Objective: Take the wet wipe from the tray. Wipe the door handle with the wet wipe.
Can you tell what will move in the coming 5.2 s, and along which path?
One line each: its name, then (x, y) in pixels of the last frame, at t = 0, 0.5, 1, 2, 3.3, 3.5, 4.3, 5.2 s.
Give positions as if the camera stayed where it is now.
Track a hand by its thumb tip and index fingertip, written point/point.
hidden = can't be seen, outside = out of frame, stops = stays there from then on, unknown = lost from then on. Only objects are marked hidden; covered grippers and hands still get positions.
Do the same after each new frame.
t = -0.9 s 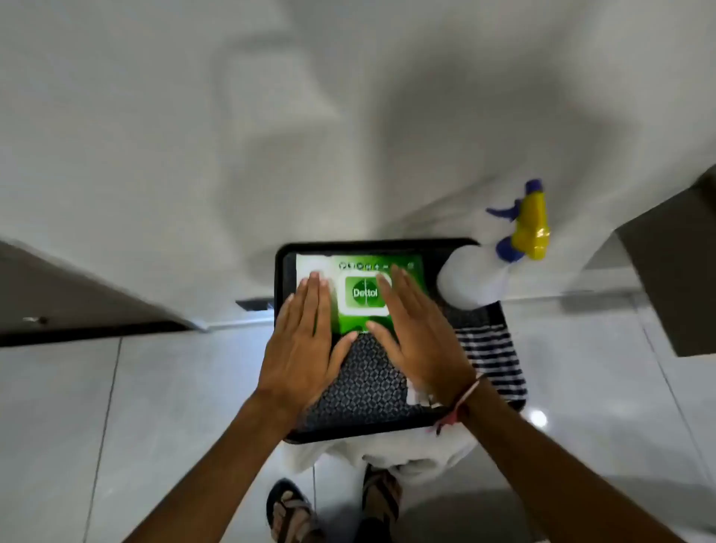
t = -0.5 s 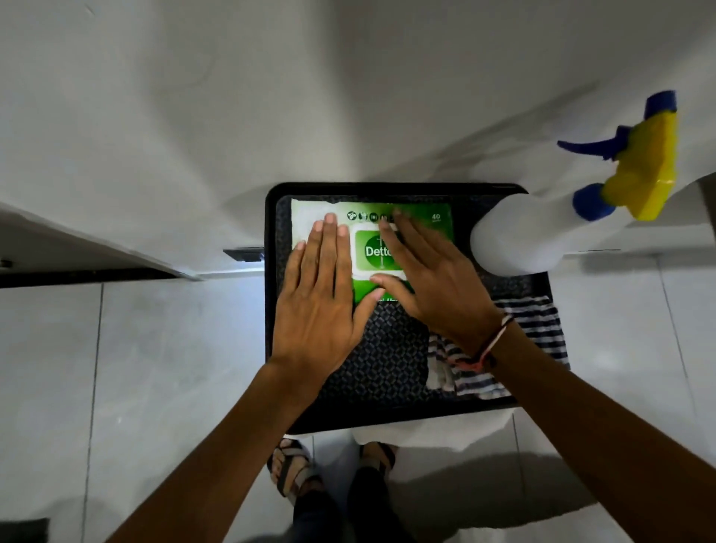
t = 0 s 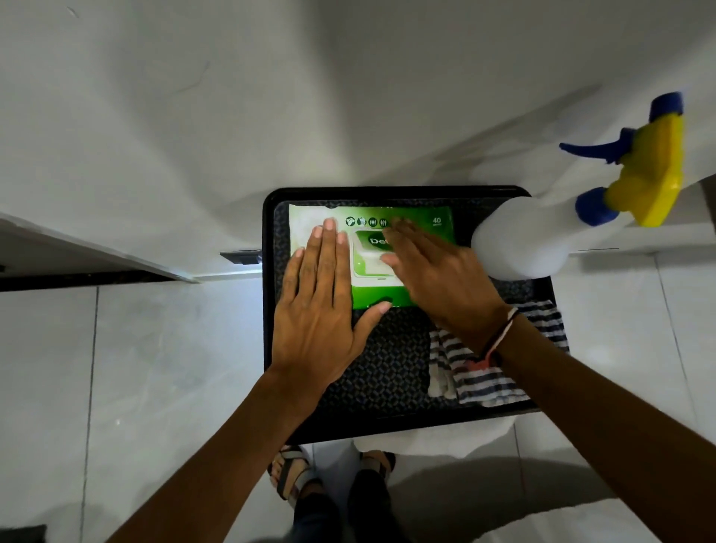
white wet wipe: hidden (386, 250) (397, 270) hidden hidden hidden hidden hidden
flip lid of green Dettol wipes pack: (377, 241) (390, 215) hidden hidden hidden hidden hidden hidden
left hand: (385, 295)/(335, 233) (384, 298)/(336, 234) (382, 291)/(352, 243) unknown
right hand: (384, 250)/(395, 229) (378, 260)/(400, 234) (435, 274)/(417, 281) unknown

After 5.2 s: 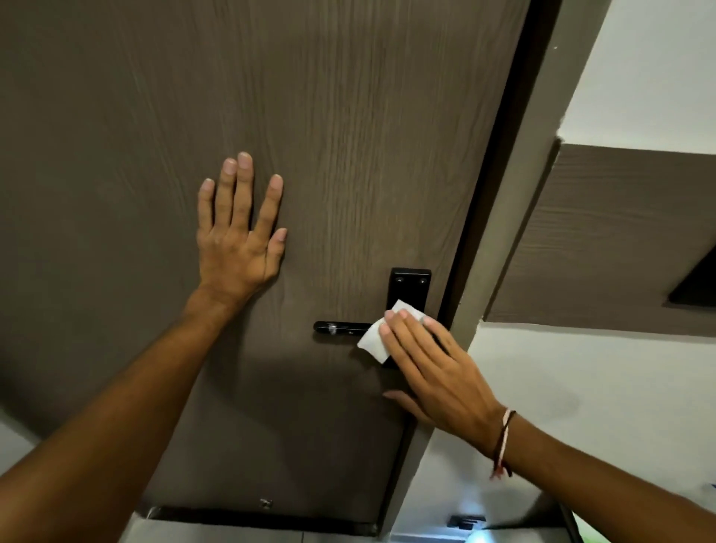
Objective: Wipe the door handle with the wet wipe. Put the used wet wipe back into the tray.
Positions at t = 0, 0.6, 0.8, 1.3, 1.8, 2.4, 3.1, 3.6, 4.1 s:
white wet wipe: (388, 330) (387, 330) (321, 331) (360, 330) (399, 335) (399, 336) (387, 328) (396, 339) (513, 418)
left hand: (279, 220)/(266, 171) (279, 220)/(266, 172) (275, 221)/(260, 173) (278, 221)/(263, 173) (276, 223)/(257, 172) (278, 223)/(259, 173) (279, 222)/(260, 172) (272, 274)/(266, 248) (494, 420)/(486, 417)
right hand: (386, 383)/(390, 321) (405, 369)/(392, 321) (339, 380)/(324, 320) (379, 362)/(362, 318) (408, 380)/(403, 328) (380, 386)/(402, 334) (362, 380)/(387, 323) (391, 344)/(399, 334) (519, 432)/(491, 419)

